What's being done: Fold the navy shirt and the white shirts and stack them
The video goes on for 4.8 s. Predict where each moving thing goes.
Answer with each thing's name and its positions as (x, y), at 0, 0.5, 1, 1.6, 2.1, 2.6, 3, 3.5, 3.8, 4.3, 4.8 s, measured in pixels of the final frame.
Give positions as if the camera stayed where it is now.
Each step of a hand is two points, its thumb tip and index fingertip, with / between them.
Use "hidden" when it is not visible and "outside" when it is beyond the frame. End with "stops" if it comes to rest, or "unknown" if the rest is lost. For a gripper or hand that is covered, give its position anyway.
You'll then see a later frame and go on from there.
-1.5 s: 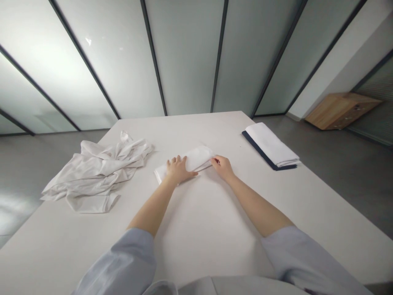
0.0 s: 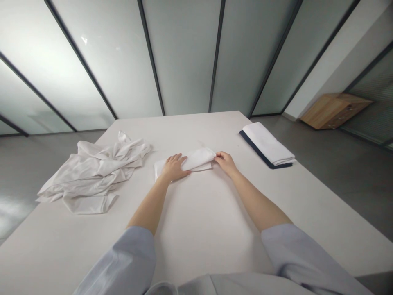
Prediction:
white shirt: (188, 161) (188, 162) (189, 162) (186, 169) (198, 170) (196, 165) (208, 162) (224, 159) (242, 155) (271, 132) hidden
left hand: (190, 172)/(186, 158) (189, 173)/(187, 158) (190, 167)/(187, 159) (182, 165)/(171, 162) (192, 168)/(186, 170) (170, 153)/(174, 161) (164, 152)/(170, 159) (168, 154)/(173, 161) stops
right hand: (215, 158)/(214, 158) (216, 158)/(214, 155) (202, 166)/(198, 165) (206, 163)/(205, 155) (203, 166)/(208, 167) (201, 163)/(203, 158) unknown

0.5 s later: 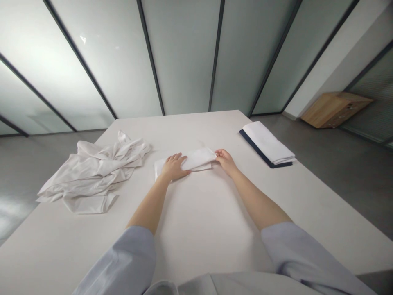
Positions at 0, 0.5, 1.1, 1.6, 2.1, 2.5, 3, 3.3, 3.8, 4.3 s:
white shirt: (188, 161) (188, 162) (186, 168) (198, 170) (196, 165) (208, 162) (224, 158) (241, 154) (271, 131) hidden
left hand: (189, 172)/(186, 157) (190, 166)/(187, 158) (182, 165)/(171, 162) (192, 167)/(186, 170) (170, 153)/(174, 160) (164, 151)/(170, 158) (168, 153)/(173, 160) stops
right hand: (215, 158)/(214, 155) (202, 165)/(198, 164) (206, 162)/(205, 155) (202, 165)/(208, 167) (201, 162)/(203, 157) unknown

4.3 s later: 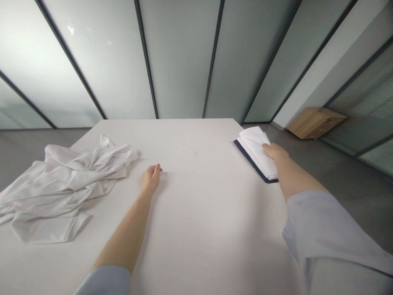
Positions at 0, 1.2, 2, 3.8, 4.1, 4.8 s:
white shirt: (71, 174) (71, 174) (71, 174) (100, 112) (192, 154) (201, 165)
left hand: (158, 165)/(162, 172) (166, 171)/(166, 174) (167, 173)/(168, 174) (84, 78)/(79, 76) (187, 145)/(185, 130) (177, 179)/(178, 167)

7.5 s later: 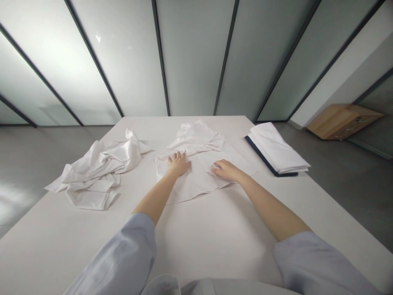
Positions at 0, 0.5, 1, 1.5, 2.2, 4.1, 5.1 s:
white shirt: (201, 161) (200, 162) (198, 169) (198, 178) (199, 178) (199, 180) (196, 186)
left hand: (189, 163)/(185, 154) (186, 166)/(184, 156) (183, 172)/(181, 161) (189, 165)/(184, 154) (188, 160)/(188, 156) (182, 169)/(183, 161) (178, 133)/(176, 132)
right hand: (212, 171)/(212, 167) (208, 176)/(205, 178) (213, 173)/(212, 165) (216, 160)/(216, 156) (218, 158)/(217, 156) (263, 138)/(261, 135) (206, 170)/(205, 164)

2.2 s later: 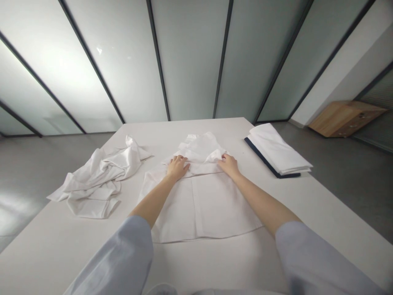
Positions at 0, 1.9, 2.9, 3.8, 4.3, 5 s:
white shirt: (200, 182) (200, 184) (197, 191) (200, 189) (202, 189) (199, 186)
left hand: (188, 164)/(188, 160) (182, 174)/(183, 165) (178, 138)/(176, 137) (166, 158)/(166, 154) (175, 157)/(170, 152) (180, 162)/(172, 154)
right hand: (219, 161)/(218, 159) (262, 140)/(260, 136) (206, 174)/(206, 167) (214, 161)/(218, 155) (216, 165)/(221, 158) (214, 161)/(215, 157)

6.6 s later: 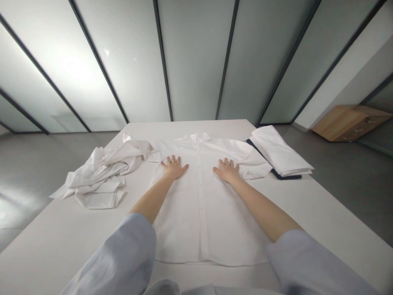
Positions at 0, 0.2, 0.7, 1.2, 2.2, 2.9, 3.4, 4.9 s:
left hand: (188, 165)/(179, 157) (188, 161)/(180, 154) (186, 161)/(185, 158) (187, 165)/(186, 162) (202, 172)/(200, 167) (161, 161)/(164, 161) (148, 166)/(147, 163) (173, 182)/(176, 173)
right hand: (214, 167)/(220, 160) (214, 165)/(220, 158) (219, 160)/(219, 160) (234, 168)/(232, 166) (223, 164)/(221, 167) (245, 161)/(242, 162) (231, 166)/(232, 161) (239, 154)/(239, 149)

